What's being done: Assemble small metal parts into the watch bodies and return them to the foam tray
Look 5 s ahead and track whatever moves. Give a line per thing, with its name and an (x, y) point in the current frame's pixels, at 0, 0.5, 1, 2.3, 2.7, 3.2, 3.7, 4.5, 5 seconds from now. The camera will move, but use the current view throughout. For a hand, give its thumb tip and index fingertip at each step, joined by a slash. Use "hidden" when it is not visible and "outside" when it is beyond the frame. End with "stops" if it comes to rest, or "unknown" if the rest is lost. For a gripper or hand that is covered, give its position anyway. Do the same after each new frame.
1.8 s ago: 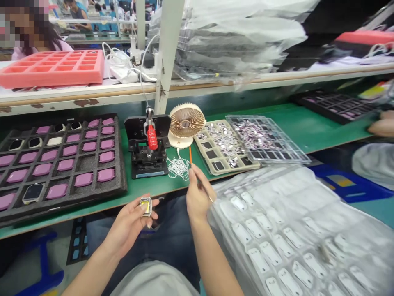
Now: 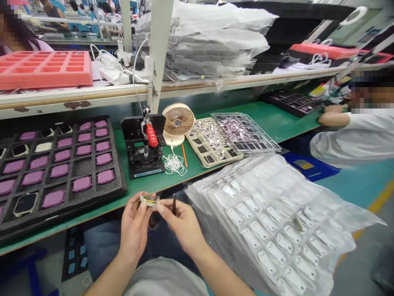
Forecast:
cream smartwatch body: (148, 201) (140, 215) (139, 214) (167, 222) (165, 219) (163, 221) (162, 219) (158, 216) (161, 210)
black tweezers: (174, 206) (161, 207) (160, 209) (236, 187) (194, 212) (191, 213) (185, 231) (175, 222) (171, 201)
white watch back cover: hidden hidden hidden hidden (180, 206) (172, 211) (165, 218) (160, 214) (161, 209)
left hand: (145, 201)/(143, 195) (145, 221)/(132, 221) (143, 220)/(128, 222) (172, 221)/(168, 210) (161, 213)/(166, 207) (160, 219)/(161, 206) (162, 224)/(157, 208) (156, 211)/(153, 205) (162, 219)/(160, 206)
right hand: (159, 203)/(157, 205) (149, 211)/(151, 222) (149, 212)/(151, 224) (235, 194)/(237, 191) (187, 207)/(184, 208) (174, 216)/(175, 214) (166, 227)/(165, 222) (163, 224)/(165, 212) (166, 203)/(169, 217)

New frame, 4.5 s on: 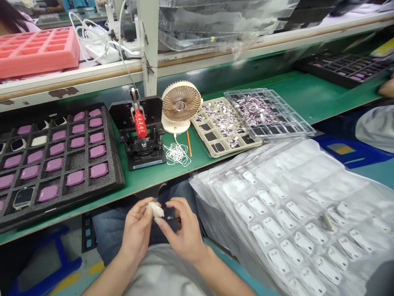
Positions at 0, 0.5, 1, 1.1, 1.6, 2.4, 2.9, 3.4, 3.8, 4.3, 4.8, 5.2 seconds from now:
cream smartwatch body: (155, 210) (158, 205) (150, 162) (150, 163) (148, 165) hidden hidden hidden hidden hidden hidden hidden
cream smartwatch body: hidden hidden hidden hidden (141, 152) (164, 156) (76, 159) stops
cream smartwatch body: (23, 197) (23, 197) (23, 197) (23, 197) (23, 197) (23, 197) (23, 197) (23, 197) (23, 197) (23, 197) (30, 195) outside
black tweezers: (173, 218) (169, 195) hidden hidden hidden (165, 163) (77, 163) (81, 102) (111, 52) (142, 111) (184, 190) (157, 200)
red-handled toggle press lever: (140, 124) (140, 124) (138, 122) (138, 125) (125, 63) (125, 63) (125, 63) (125, 63) (129, 56) (135, 120) (141, 123) (141, 123)
left hand: (152, 207)/(150, 199) (159, 214)/(157, 200) (149, 163)/(155, 159) (149, 164)/(154, 160) (147, 167)/(152, 161) (143, 156)/(150, 149) (152, 161)/(148, 148) (147, 159)/(148, 147) (148, 160)/(147, 147) (61, 216)/(62, 204) (35, 197)/(30, 189) outside
right hand: (160, 218)/(162, 207) (162, 198)/(167, 212) (146, 132)/(135, 112) (150, 129)/(126, 116) (148, 129)/(141, 129) (168, 161)/(161, 149) (78, 168)/(75, 158) (69, 98)/(72, 99) (110, 61)/(119, 61) (139, 138)/(128, 127) (168, 169)/(154, 161) (133, 197)/(124, 195)

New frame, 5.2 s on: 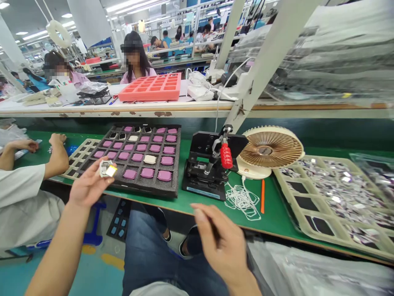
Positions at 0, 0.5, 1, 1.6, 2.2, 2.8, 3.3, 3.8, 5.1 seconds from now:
cream smartwatch body: (107, 169) (162, 210) (168, 211) (166, 212) (170, 215) (172, 221) (174, 220) (174, 220) (192, 236)
black tweezers: (225, 235) (189, 227) (194, 235) (189, 242) (191, 255) (202, 229) (199, 247) (197, 246) (232, 266)
left hand: (102, 173)/(107, 158) (157, 215)/(159, 197) (163, 214)/(162, 198) (165, 216)/(162, 202) (167, 221)/(164, 206) (170, 226)/(167, 211) (170, 223)/(171, 207) (167, 220)/(169, 204) (199, 235)/(196, 225)
right hand: (197, 215)/(190, 209) (172, 213)/(173, 201) (176, 212)/(177, 210) (172, 220)/(171, 214) (177, 226)/(174, 219) (173, 223)/(178, 224) (178, 229)/(179, 219) (178, 229)/(180, 218) (210, 252)/(211, 241)

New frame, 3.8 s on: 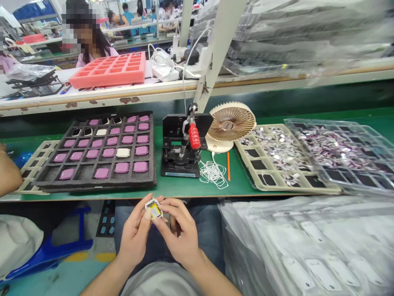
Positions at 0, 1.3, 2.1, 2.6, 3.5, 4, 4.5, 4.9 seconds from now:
cream smartwatch body: (154, 209) (174, 218) (172, 218) (177, 222) (180, 221) (189, 231) (179, 224) (190, 212)
black tweezers: (177, 228) (208, 236) (203, 246) (209, 254) (280, 214) (304, 175) (299, 172) (232, 235)
left hand: (147, 211)/(149, 194) (179, 216)/(177, 207) (176, 217)/(174, 205) (176, 217)/(181, 211) (184, 221)/(184, 217) (190, 226)/(194, 220) (176, 217)/(179, 207) (184, 209)/(184, 203)
right hand: (158, 217)/(159, 207) (189, 229)/(190, 219) (184, 230)/(179, 224) (187, 234)/(186, 232) (268, 203)/(247, 196) (302, 181)/(311, 182) (297, 172)/(300, 169) (232, 217)/(222, 210)

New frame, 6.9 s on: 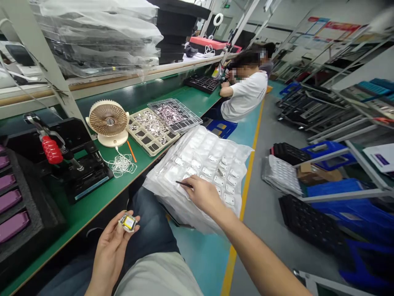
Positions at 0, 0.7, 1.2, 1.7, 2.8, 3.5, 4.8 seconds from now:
cream smartwatch body: (128, 223) (146, 227) (122, 240) (111, 237) (109, 234) (100, 220) (84, 181)
black tweezers: (185, 184) (161, 214) (149, 212) (135, 244) (122, 237) (115, 201) (98, 179)
white watch back cover: hidden (150, 212) (128, 222) (114, 236) (110, 232) (100, 219) (84, 181)
left hand: (121, 222)/(124, 212) (141, 229)/(145, 215) (114, 245)/(121, 225) (112, 248)/(107, 226) (104, 234)/(103, 225) (92, 227)/(103, 212) (82, 191)/(87, 177)
right hand: (183, 187)/(180, 186) (154, 211)/(153, 210) (131, 231)/(130, 222) (120, 244)/(114, 238) (115, 240)/(119, 239) (104, 201)/(111, 210) (104, 175)/(91, 167)

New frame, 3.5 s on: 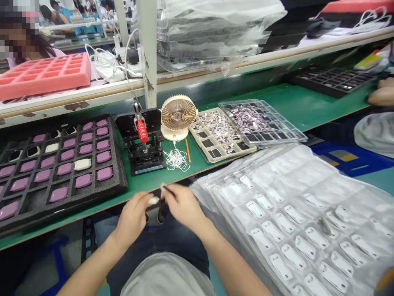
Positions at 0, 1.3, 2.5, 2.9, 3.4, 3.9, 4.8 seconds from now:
cream smartwatch body: hidden (159, 158) (41, 199) stops
cream smartwatch body: (153, 201) (146, 162) (145, 158) (144, 156) hidden hidden hidden
cream smartwatch body: (52, 147) (52, 147) (52, 147) (52, 147) (52, 147) (52, 148) (35, 145)
black tweezers: (169, 192) (157, 165) (84, 96) (123, 72) hidden hidden (151, 195)
red-handled toggle press lever: (142, 131) (142, 131) (138, 91) (137, 80) (136, 125) (143, 131) (143, 131)
white watch back cover: (153, 200) (146, 162) (145, 158) (144, 156) hidden hidden hidden
left hand: (145, 203)/(157, 195) (143, 170)/(149, 160) (150, 164)/(147, 159) (146, 172)/(148, 160) (59, 170)/(68, 162) (57, 144)/(54, 144) (39, 142)/(39, 141)
right hand: (161, 186)/(164, 198) (163, 164)/(154, 153) (65, 102)/(72, 100) (122, 82)/(124, 74) (139, 140)/(130, 134) (163, 171)/(158, 173) (138, 196)/(141, 205)

